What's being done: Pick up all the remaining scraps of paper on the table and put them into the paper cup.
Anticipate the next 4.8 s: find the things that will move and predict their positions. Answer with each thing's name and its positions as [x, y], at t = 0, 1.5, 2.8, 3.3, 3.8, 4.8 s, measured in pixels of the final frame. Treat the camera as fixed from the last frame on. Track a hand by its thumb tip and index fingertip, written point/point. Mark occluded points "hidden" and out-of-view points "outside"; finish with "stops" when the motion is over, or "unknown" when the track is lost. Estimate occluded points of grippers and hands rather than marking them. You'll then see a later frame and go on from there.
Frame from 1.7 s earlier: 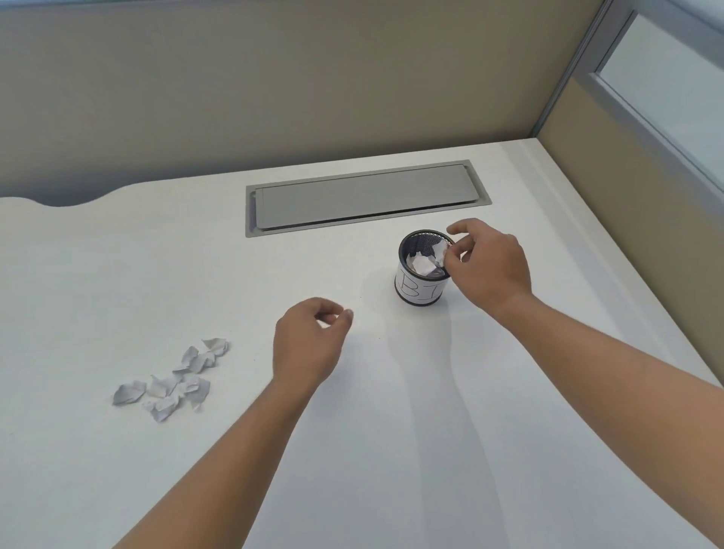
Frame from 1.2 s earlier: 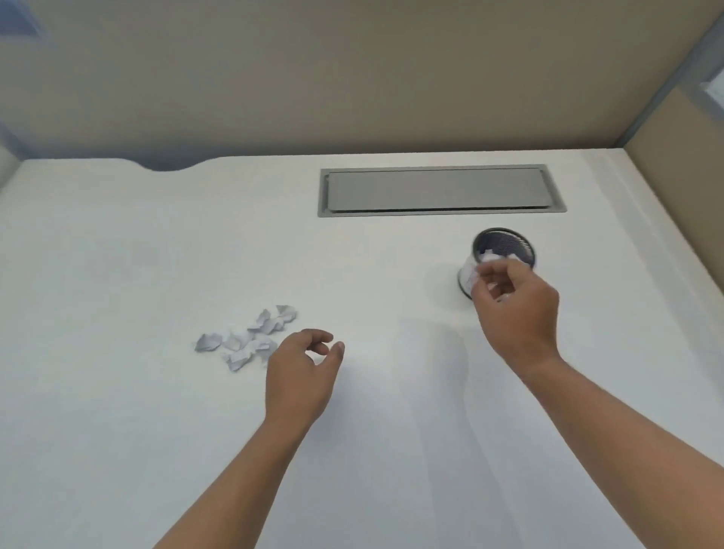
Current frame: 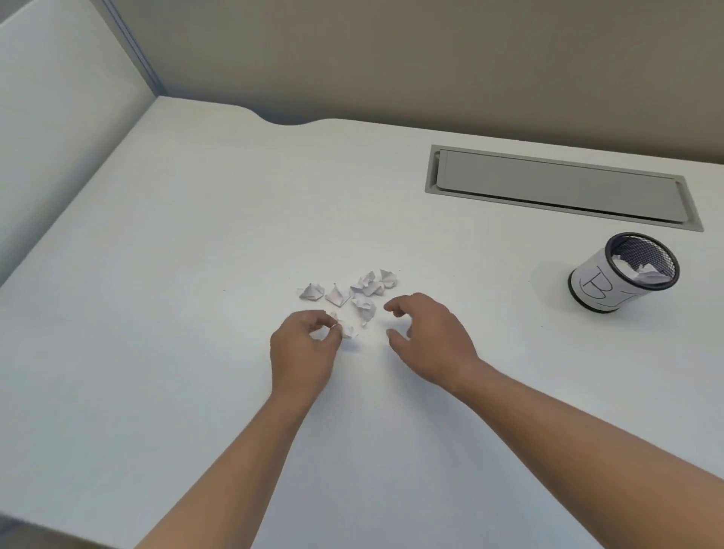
crumpled white paper scrap: [343, 328] [498, 286] [631, 263] hidden hidden hidden
crumpled white paper scrap: [364, 309] [547, 318] [655, 260] hidden hidden hidden
left hand: [338, 326]/[337, 326] [512, 285]/[509, 294] [620, 239]/[610, 235] [544, 271]/[535, 268] [436, 321]/[430, 311] [386, 372]/[373, 341]
right hand: [390, 331]/[385, 309] [544, 315]/[542, 310] [671, 252]/[671, 245] [629, 261]/[637, 264] [640, 233]/[623, 233] [474, 368]/[482, 333]

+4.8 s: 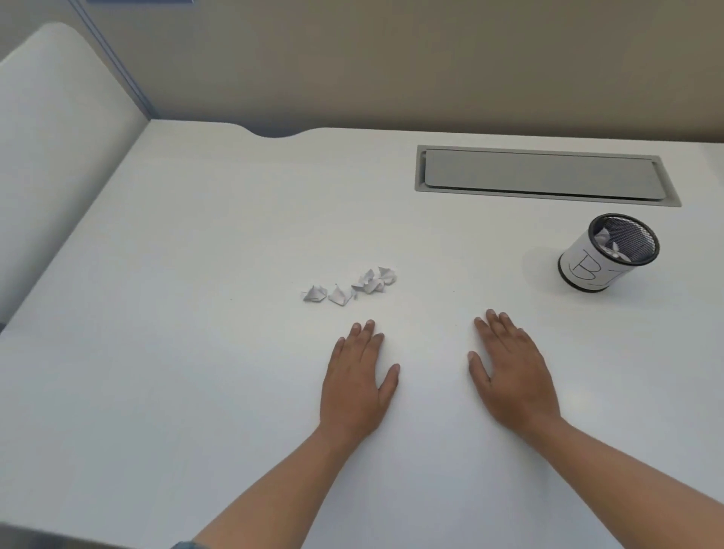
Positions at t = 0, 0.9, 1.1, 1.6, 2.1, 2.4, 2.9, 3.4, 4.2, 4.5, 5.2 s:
crumpled white paper scrap: [315, 294] [314, 292] [326, 301] [338, 321] [334, 327] [340, 321] [458, 269] [606, 235] [615, 239] hidden hidden
crumpled white paper scrap: [387, 275] [387, 275] [387, 275] [387, 275] [383, 278] [417, 280] [495, 293] [627, 275] [639, 235] [622, 237] hidden
left hand: [393, 364]/[378, 336] [317, 293]/[308, 285] [314, 293]/[315, 297] [329, 315]/[328, 320] [332, 325]/[330, 323] [349, 328]/[334, 315] [458, 266]/[464, 264] [601, 227]/[606, 228] [592, 242]/[583, 244] [529, 270]/[524, 271] [342, 304]/[328, 297]
right hand: [476, 353]/[481, 320] [475, 354]/[481, 321] [476, 353]/[481, 321] [429, 314]/[422, 293] [405, 293]/[382, 281] [408, 285]/[404, 278] [496, 297]/[494, 293] [626, 274]/[632, 271] [649, 233]/[643, 227] [658, 234]/[647, 225] [474, 314]/[466, 310]

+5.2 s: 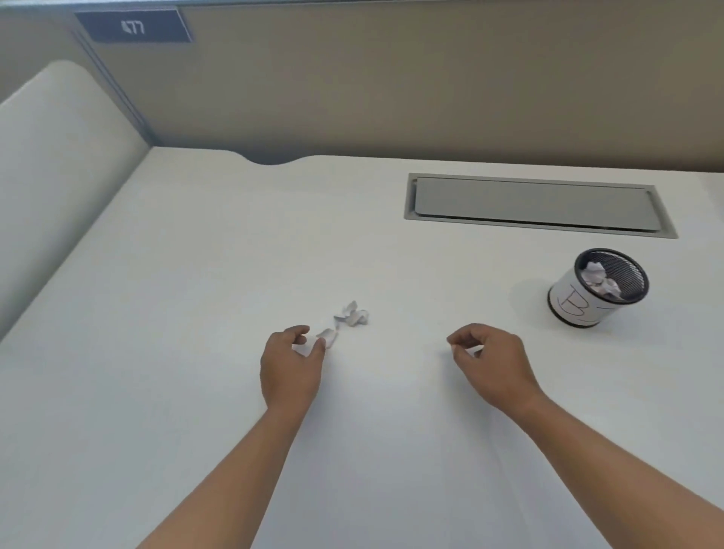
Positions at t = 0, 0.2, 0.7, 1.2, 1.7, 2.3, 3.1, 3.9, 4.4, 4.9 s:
crumpled white paper scrap: [326, 337] [326, 338] [312, 343] [306, 349] [300, 345] [415, 308] [625, 278] [616, 273] hidden hidden
crumpled white paper scrap: [360, 317] [360, 317] [360, 317] [357, 310] [354, 305] [466, 322] [631, 337] [628, 271] [623, 275] [585, 278]
left hand: [322, 335]/[309, 328] [326, 329]/[314, 323] [313, 337]/[306, 345] [308, 344]/[294, 355] [302, 335]/[287, 346] [419, 300]/[408, 301] [613, 262]/[621, 263] [593, 260]/[580, 275] [508, 298]/[499, 293] [479, 341]/[457, 319]
right hand: [456, 349]/[448, 345] [421, 343]/[413, 342] [374, 320]/[367, 312] [341, 312]/[351, 301] [352, 302]/[357, 307] [450, 324]/[461, 328] [628, 334]/[634, 334] [645, 273]/[640, 270] [648, 269]/[633, 260] [597, 280]/[589, 277]

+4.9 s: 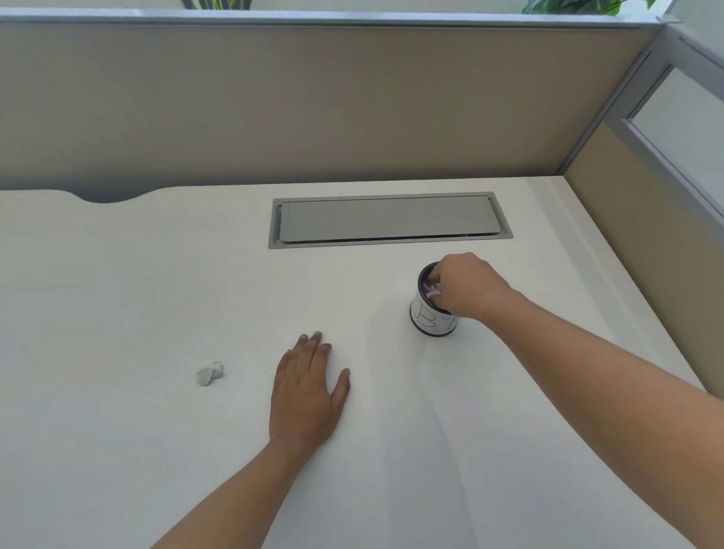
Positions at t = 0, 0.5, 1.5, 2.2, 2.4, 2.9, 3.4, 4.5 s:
crumpled white paper scrap: [209, 372] [209, 372] [212, 377] [348, 400] [365, 398] [450, 293] [437, 292] hidden
left hand: [343, 371]/[325, 349] [342, 372]/[326, 350] [228, 369]/[212, 360] [354, 393]/[324, 378] [346, 380]/[324, 366] [271, 404]/[256, 381] [270, 404]/[256, 386] [267, 399]/[258, 382]
right hand: [439, 292]/[435, 289] [452, 284]/[443, 279] [359, 430]/[346, 400] [354, 395]/[351, 386] [364, 396]/[365, 387] [452, 292]/[450, 288] [444, 296]/[440, 295] [328, 374]/[327, 354]

